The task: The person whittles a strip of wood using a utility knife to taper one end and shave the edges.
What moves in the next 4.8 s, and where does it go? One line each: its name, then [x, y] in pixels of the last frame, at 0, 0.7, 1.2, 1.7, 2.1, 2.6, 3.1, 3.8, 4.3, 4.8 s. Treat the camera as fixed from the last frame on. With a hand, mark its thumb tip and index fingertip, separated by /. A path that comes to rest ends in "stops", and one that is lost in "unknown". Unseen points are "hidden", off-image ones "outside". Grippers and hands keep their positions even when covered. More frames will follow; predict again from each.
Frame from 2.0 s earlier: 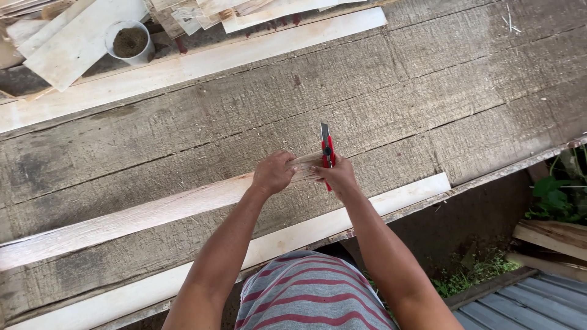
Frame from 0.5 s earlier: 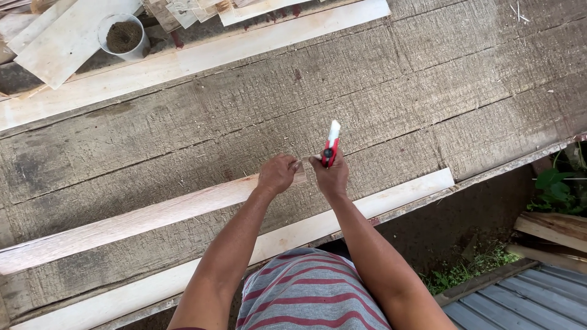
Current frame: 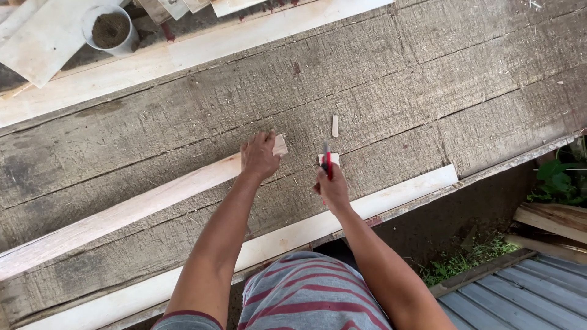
red utility knife: [327, 161] [288, 144] [288, 146] [292, 153] [298, 168] [288, 142] [288, 143] [321, 175] [339, 155] [344, 151]
long pinkish wood strip: [142, 207] [139, 207] [142, 207] [146, 205] [149, 203] [143, 205] [142, 205] [144, 206] [156, 213] [156, 213]
left hand: [280, 157]/[274, 134] [273, 161]/[276, 138] [275, 159]/[277, 137] [276, 159]/[277, 138] [270, 159]/[277, 137] [273, 160]/[277, 137] [274, 159]/[277, 137] [278, 160]/[277, 141] [327, 178]/[323, 165] [327, 166]/[314, 158]
right hand: [320, 170]/[321, 168] [291, 158]/[292, 139] [289, 159]/[291, 140] [302, 178]/[298, 150] [304, 191]/[301, 164] [291, 155]/[292, 137] [292, 159]/[293, 140] [311, 188]/[317, 172] [329, 167]/[338, 164] [330, 162]/[333, 163]

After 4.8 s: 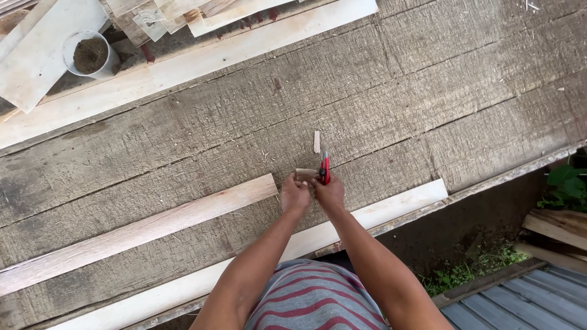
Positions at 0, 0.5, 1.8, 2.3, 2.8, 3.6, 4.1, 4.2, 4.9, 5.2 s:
red utility knife: [326, 168] [327, 134] [319, 130] [307, 128] [305, 128] [294, 130] [268, 125] [264, 128] [296, 171] [330, 199]
small square wood offcut: [306, 175] [311, 139] [305, 138] [292, 134] [292, 136] [280, 137] [254, 138] [249, 139] [275, 168] [312, 189]
small narrow wood offcut: [317, 141] [307, 151] hidden hidden hidden hidden hidden hidden hidden hidden
left hand: [306, 185]/[295, 176] [305, 150]/[300, 144] [299, 151]/[298, 141] [288, 145]/[289, 139] [285, 142]/[285, 137] [271, 142]/[274, 141] [250, 141]/[252, 145] [246, 142]/[247, 146] [263, 174]/[264, 176] [300, 193]/[302, 194]
right hand: [311, 180]/[315, 180] [313, 147]/[320, 150] [303, 148]/[311, 144] [287, 141]/[298, 139] [290, 143]/[298, 138] [279, 146]/[287, 142] [257, 146]/[262, 142] [250, 146]/[254, 144] [276, 175]/[283, 175] [312, 196]/[318, 198]

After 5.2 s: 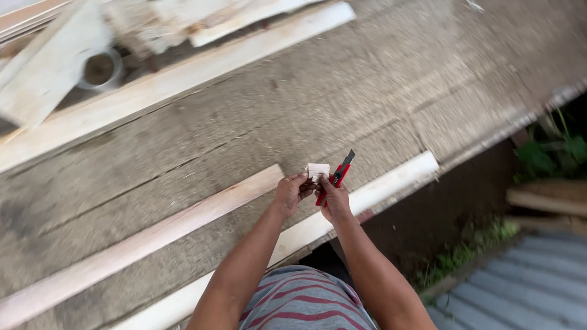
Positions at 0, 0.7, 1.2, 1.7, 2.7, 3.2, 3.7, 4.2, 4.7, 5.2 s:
red utility knife: [338, 175] [431, 250] [369, 171] [296, 166] [265, 180] [246, 184] [229, 189] [235, 191] [204, 202] [116, 244]
long pinkish wood strip: [142, 243] [142, 243] [142, 243] [154, 235] [184, 273] [200, 272] [218, 261] [227, 263] [210, 271] [136, 285]
small square wood offcut: [318, 171] [426, 220] hidden hidden hidden hidden hidden hidden hidden hidden
left hand: [308, 174]/[310, 175] [411, 218]/[412, 214] [332, 183]/[334, 182] [212, 222]/[196, 202] [207, 222]/[182, 213] [209, 221]/[209, 219] [206, 223]/[212, 218] [203, 226]/[216, 225] [187, 248]/[197, 241] [81, 284]/[94, 283]
right hand: [321, 175]/[326, 177] [430, 238]/[426, 241] [354, 173]/[356, 170] [288, 175]/[289, 173] [254, 185]/[256, 181] [236, 193]/[237, 189] [213, 203]/[220, 195] [215, 200]/[226, 196] [187, 215]/[196, 209] [100, 255]/[105, 248]

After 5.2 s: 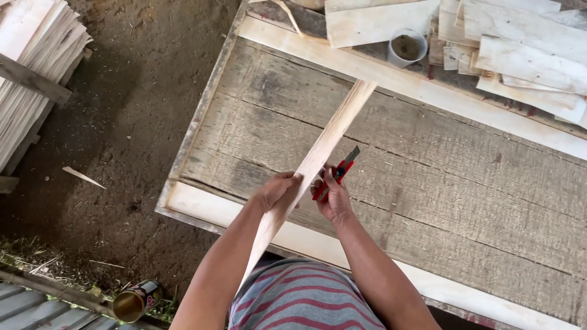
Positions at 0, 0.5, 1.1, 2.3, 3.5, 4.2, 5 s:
red utility knife: [339, 171] [305, 155] [281, 139] [232, 115] [204, 147] [186, 176] [188, 180]
long pinkish wood strip: [286, 200] [250, 183] [235, 176] [188, 155] [181, 156] [186, 154] [190, 156]
left hand: [306, 176]/[306, 182] [254, 148]/[257, 160] [216, 195]/[215, 196] [182, 167]/[184, 165] [188, 193]/[176, 182] [193, 190]/[183, 183] [197, 194]/[185, 183]
right hand: [326, 168]/[325, 165] [286, 155]/[293, 157] [264, 142]/[270, 140] [223, 124]/[225, 118] [196, 158]/[200, 150] [187, 185]/[187, 171] [192, 189]/[189, 173]

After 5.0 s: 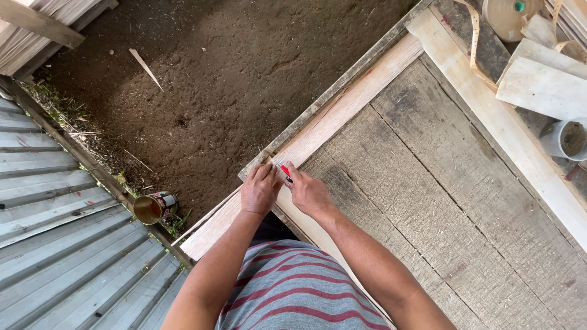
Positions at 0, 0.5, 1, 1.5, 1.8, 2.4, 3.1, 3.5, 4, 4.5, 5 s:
red utility knife: [285, 171] [285, 170] [294, 178] [300, 185] [304, 191] [286, 170] [284, 171] [288, 174] [301, 186] [302, 185] [284, 171]
right hand: [287, 183]/[288, 163] [289, 183]/[290, 163] [298, 191]/[298, 169] [303, 200]/[304, 178] [307, 205]/[308, 183] [289, 183]/[292, 165] [287, 185]/[291, 167] [291, 189]/[295, 171] [304, 203]/[308, 184] [306, 202]/[309, 190] [287, 185]/[292, 173]

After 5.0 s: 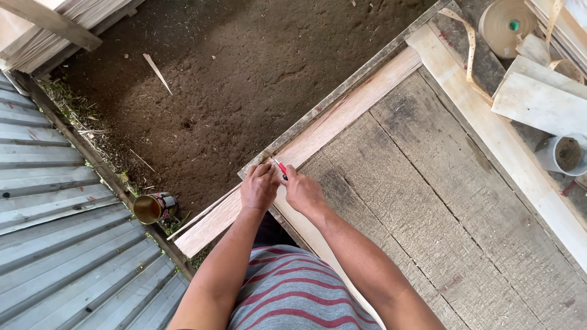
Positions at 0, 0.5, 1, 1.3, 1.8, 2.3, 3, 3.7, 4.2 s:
red utility knife: [282, 169] [282, 169] [292, 179] [299, 187] [303, 191] [283, 170] [281, 169] [298, 186] [304, 196]
right hand: [283, 183]/[289, 172] [285, 184]/[290, 174] [295, 193]/[301, 190] [300, 200]/[306, 195] [305, 208]/[309, 203] [286, 184]/[292, 179] [284, 182]/[291, 180] [299, 202]/[305, 199] [307, 212]/[311, 208]

